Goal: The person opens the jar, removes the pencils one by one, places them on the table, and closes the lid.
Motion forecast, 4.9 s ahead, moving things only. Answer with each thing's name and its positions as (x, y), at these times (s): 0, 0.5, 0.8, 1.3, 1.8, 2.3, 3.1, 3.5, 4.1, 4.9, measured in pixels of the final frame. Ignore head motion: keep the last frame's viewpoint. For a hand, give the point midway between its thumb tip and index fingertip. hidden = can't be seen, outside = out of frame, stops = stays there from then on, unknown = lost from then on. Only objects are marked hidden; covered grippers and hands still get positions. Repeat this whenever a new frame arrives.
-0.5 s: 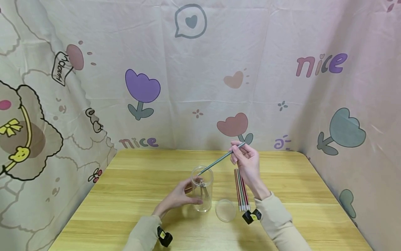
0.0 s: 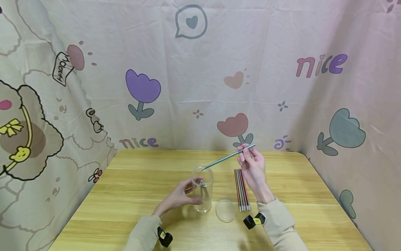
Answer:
teal pencil: (227, 158) (240, 160) (243, 164) (253, 176) (255, 183) (252, 185) (251, 186) (249, 188) (248, 188) (247, 190)
right hand: (239, 148) (252, 148) (247, 154) (252, 165) (249, 174) (247, 178) (244, 179) (243, 182) stops

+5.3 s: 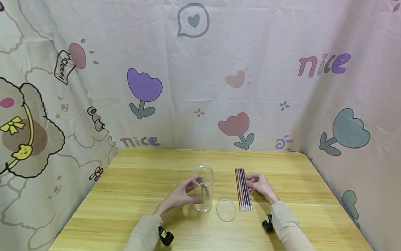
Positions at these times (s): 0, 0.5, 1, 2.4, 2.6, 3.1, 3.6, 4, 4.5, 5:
right hand: (241, 184) (242, 183) (241, 182) (221, 162) (213, 165) (200, 176) (196, 181) (195, 184) (192, 184) (194, 179)

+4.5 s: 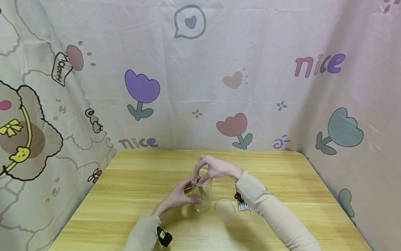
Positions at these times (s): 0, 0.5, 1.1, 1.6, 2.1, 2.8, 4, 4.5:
yellow pencil: hidden (200, 184) (201, 179) (206, 174) (212, 167) (219, 164) (238, 167) (243, 169)
right hand: (191, 184) (192, 180) (195, 172) (204, 161) (216, 153) (232, 149) (245, 150) (245, 158)

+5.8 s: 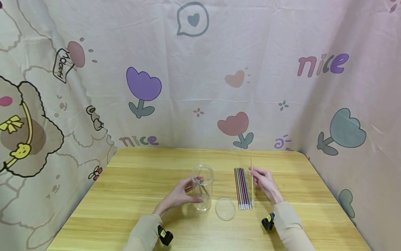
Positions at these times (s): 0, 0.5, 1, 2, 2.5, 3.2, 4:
yellow pencil: (253, 181) (251, 184) (250, 186) stops
right hand: (246, 171) (244, 175) (244, 177) (242, 179) (242, 179) (243, 176) (236, 165)

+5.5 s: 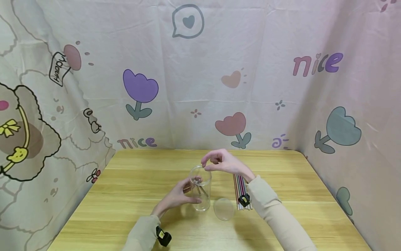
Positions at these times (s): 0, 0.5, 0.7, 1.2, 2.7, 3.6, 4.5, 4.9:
red pencil: hidden hidden hidden hidden (200, 187) (199, 179) (205, 165) (214, 159)
right hand: (197, 169) (192, 173) (190, 176) (188, 181) (189, 183) (190, 172) (205, 154) (219, 143)

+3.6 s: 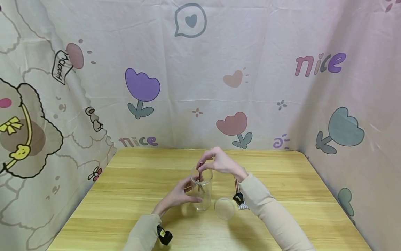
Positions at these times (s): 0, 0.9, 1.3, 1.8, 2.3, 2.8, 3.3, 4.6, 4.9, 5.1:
red pencil: (200, 178) (207, 165) (215, 158) (220, 155) (227, 153) (236, 151) (239, 156) (250, 175) (251, 177) (251, 179)
right hand: (191, 171) (206, 153) (220, 143) (224, 143) (229, 143) (235, 138) (235, 147) (243, 166) (244, 169) (244, 171)

